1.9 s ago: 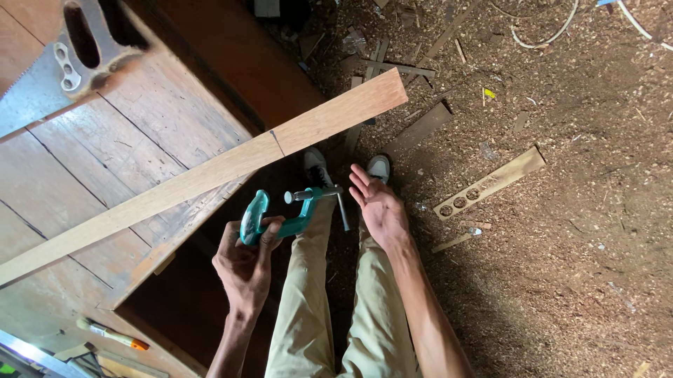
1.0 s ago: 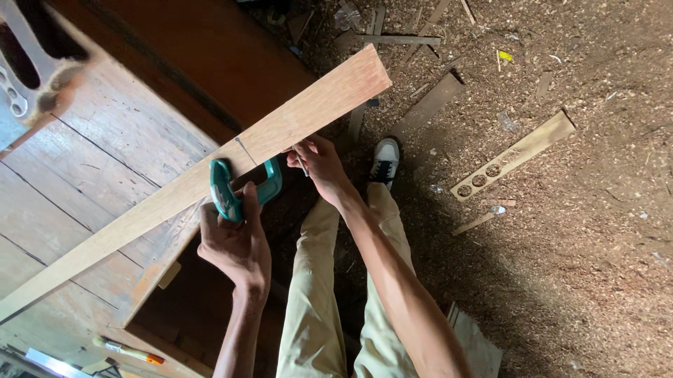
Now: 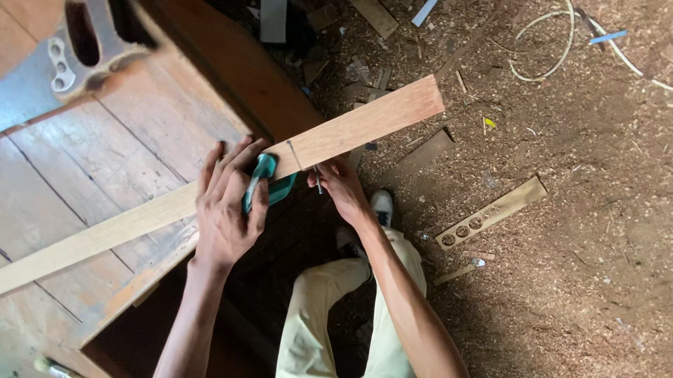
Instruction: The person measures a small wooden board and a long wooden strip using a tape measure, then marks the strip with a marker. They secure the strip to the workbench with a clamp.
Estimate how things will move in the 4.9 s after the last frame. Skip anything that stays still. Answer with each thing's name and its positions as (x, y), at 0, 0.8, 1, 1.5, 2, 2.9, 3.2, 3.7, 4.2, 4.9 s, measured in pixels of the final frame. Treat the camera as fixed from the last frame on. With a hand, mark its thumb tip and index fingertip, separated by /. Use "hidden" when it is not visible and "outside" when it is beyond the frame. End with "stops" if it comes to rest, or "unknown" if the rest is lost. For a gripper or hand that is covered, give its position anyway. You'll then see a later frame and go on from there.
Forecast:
teal C-clamp: (267, 185) (274, 161) (253, 154) (212, 152) (194, 159) (187, 141) (190, 149) (193, 158) (203, 166) (198, 157)
left hand: (261, 179)/(259, 159) (250, 201)/(238, 171) (228, 191)/(221, 181) (185, 204)/(173, 197) (163, 203)/(159, 189) (157, 199)/(136, 161) (150, 198)/(145, 186) (153, 212)/(145, 200) (165, 208)/(158, 196) (177, 206)/(166, 184)
right hand: (318, 160)/(310, 165) (326, 132)/(316, 118) (311, 136)/(304, 114) (284, 136)/(280, 110) (286, 129)/(268, 112) (269, 117)/(258, 88) (279, 115)/(262, 102) (279, 124)/(276, 109) (317, 149)/(318, 138) (291, 138)/(283, 125)

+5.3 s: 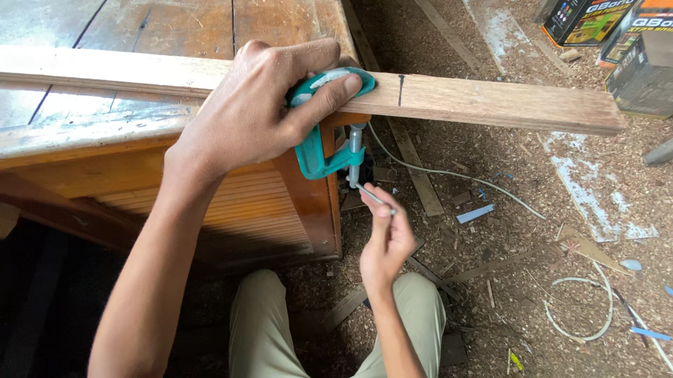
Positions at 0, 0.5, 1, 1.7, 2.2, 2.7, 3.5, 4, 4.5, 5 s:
left hand: (353, 85)/(332, 91) (356, 82)/(334, 88) (349, 85)/(323, 96) (347, 83)/(325, 94) (350, 86)/(329, 93) (348, 88)/(319, 98) (347, 92)/(318, 100) (350, 92)/(316, 104) (353, 94)/(323, 105) (352, 94)/(336, 103)
right hand: (381, 207)/(374, 190) (375, 163)/(375, 147) (337, 187)/(354, 159) (341, 231)/(352, 231) (380, 161)/(382, 146) (352, 198)/(359, 187) (395, 164)/(394, 158) (369, 173)/(347, 178) (351, 182)/(356, 164) (350, 183)/(347, 169)

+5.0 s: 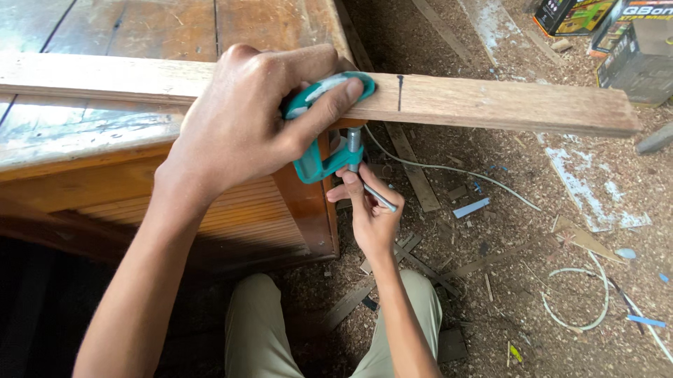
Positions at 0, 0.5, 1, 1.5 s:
left hand: (353, 86)/(336, 95) (355, 89)/(336, 99) (352, 85)/(325, 105) (357, 86)/(328, 104)
right hand: (350, 178)/(347, 163) (351, 185)/(339, 174) (392, 198)/(360, 185) (382, 167)/(354, 184)

